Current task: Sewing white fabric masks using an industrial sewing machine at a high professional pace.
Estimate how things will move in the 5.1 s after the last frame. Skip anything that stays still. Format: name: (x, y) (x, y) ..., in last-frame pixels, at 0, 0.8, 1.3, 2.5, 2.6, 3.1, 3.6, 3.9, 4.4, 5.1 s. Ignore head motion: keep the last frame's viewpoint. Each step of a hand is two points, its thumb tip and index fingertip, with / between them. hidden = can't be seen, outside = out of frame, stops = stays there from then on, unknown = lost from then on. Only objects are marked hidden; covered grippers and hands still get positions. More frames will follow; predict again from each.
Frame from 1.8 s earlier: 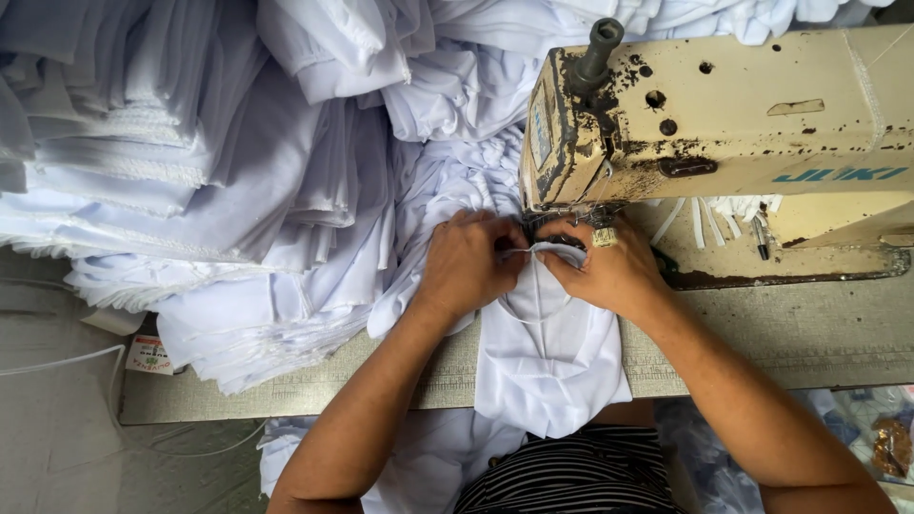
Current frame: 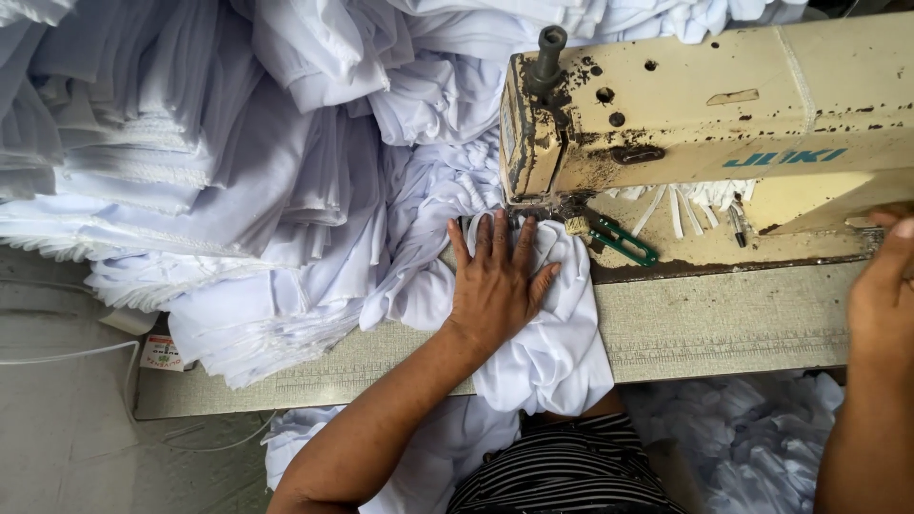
white fabric mask piece: (543, 331) (494, 337) (493, 338) (494, 320) (464, 300) (453, 305) (469, 284) (471, 273) (466, 276) (455, 312)
left hand: (559, 271)/(535, 216) (523, 251)/(529, 235) (505, 271)/(529, 235) (523, 282)/(512, 278) (538, 359)/(519, 365) (541, 375)/(510, 369) (511, 287)/(531, 265) (483, 257)/(497, 239) (552, 360)/(551, 333) (531, 413)/(549, 380)

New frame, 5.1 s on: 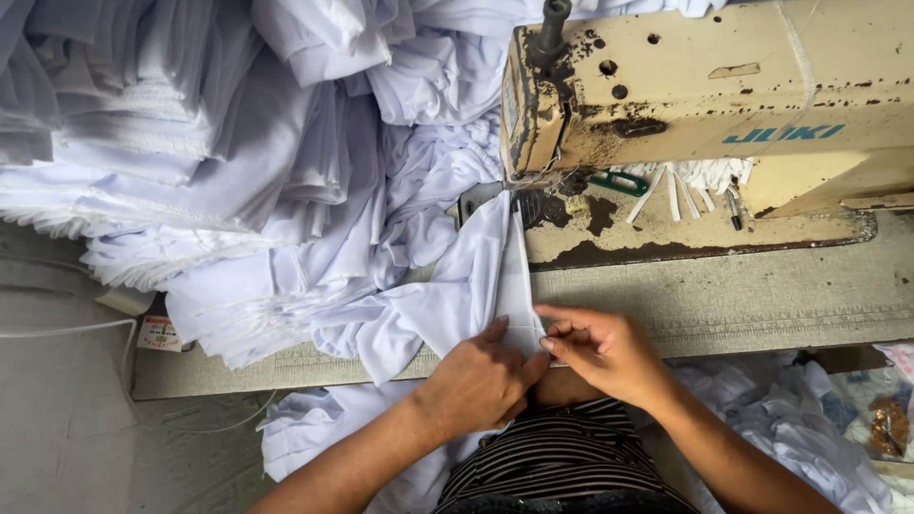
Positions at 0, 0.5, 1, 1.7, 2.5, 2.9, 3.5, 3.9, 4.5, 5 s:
white fabric mask piece: (450, 293) (453, 267) (451, 258) (484, 284) (457, 266) (453, 262) (466, 276) (453, 258) (455, 270) (452, 259)
left hand: (526, 392)/(543, 359) (509, 290)/(529, 270) (464, 255)/(484, 239) (525, 281)/(505, 278) (520, 307)/(507, 300) (500, 266)/(514, 249) (534, 378)/(512, 374) (512, 278)/(523, 260) (516, 328)/(498, 326) (506, 272)/(519, 260)
right hand: (549, 351)/(536, 311) (532, 346)/(521, 338) (522, 252)/(506, 246) (541, 352)/(530, 350) (535, 371)/(527, 353) (529, 314)/(516, 305) (535, 369)/(532, 368) (535, 340)/(523, 334) (528, 324)/(510, 313) (532, 323)/(516, 317)

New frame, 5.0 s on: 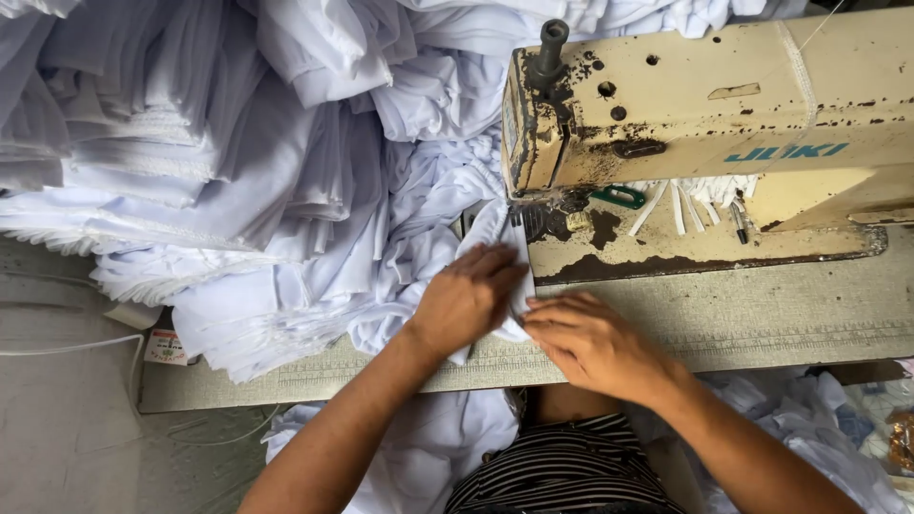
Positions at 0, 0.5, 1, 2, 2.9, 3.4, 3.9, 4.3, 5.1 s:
white fabric mask piece: (457, 271) (454, 249) (434, 271) stops
white fabric mask piece: hidden hidden (445, 428) (446, 486) (465, 488) (479, 465) (570, 400) (541, 315) (541, 314)
left hand: (512, 286)/(525, 274) (484, 233)/(482, 219) (481, 491)/(480, 471) outside outside (363, 492)/(375, 435) (530, 376)/(521, 378) (501, 218)/(504, 208) (497, 238)/(498, 221)
right hand: (538, 338)/(522, 331) (492, 306)/(478, 256) (511, 446)/(503, 393) outside outside outside (586, 374)/(593, 392) (546, 197)/(570, 222) (707, 185)/(710, 187)

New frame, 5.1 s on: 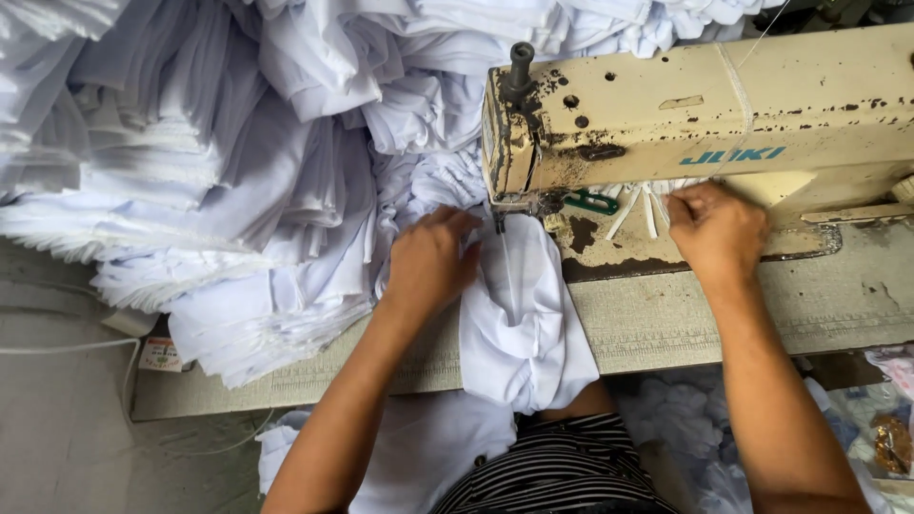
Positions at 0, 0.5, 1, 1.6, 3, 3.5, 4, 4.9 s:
white elastic strip: hidden (569, 353) (473, 365) (508, 384) (509, 288) (510, 258) (508, 266) (506, 268)
left hand: (480, 243)/(480, 228) (527, 379)/(549, 348) (337, 406)/(333, 402) (451, 353)/(449, 340) (498, 249)/(499, 249) (494, 247)/(488, 237) (494, 252)/(482, 226) (483, 241)/(491, 242)
right hand: (673, 193)/(676, 195) (620, 350)/(606, 335) (621, 333)/(617, 319) (582, 333)/(572, 327) (516, 251)/(516, 246) (514, 239)/(522, 227) (510, 246)/(510, 237) (528, 242)/(510, 245)

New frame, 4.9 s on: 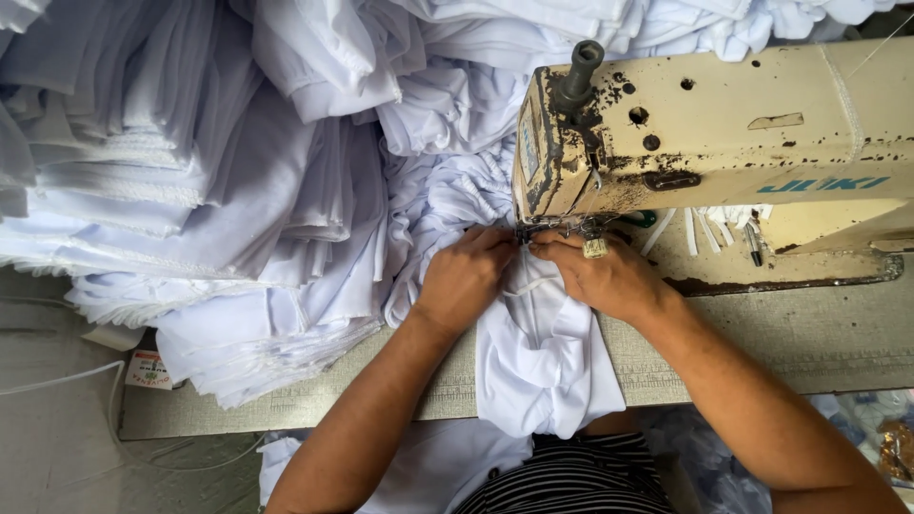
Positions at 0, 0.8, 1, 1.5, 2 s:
white fabric mask piece: (543, 350) (554, 340) (554, 339) (540, 345) (501, 352)
left hand: (507, 252)/(515, 253) (573, 285)/(535, 229) (572, 287)/(540, 232) (548, 273)/(548, 238) (523, 261)/(537, 252)
right hand: (558, 256)/(536, 258) (870, 244)/(890, 235) (878, 259)/(871, 252) (602, 214)/(623, 226) (574, 233)/(611, 251)

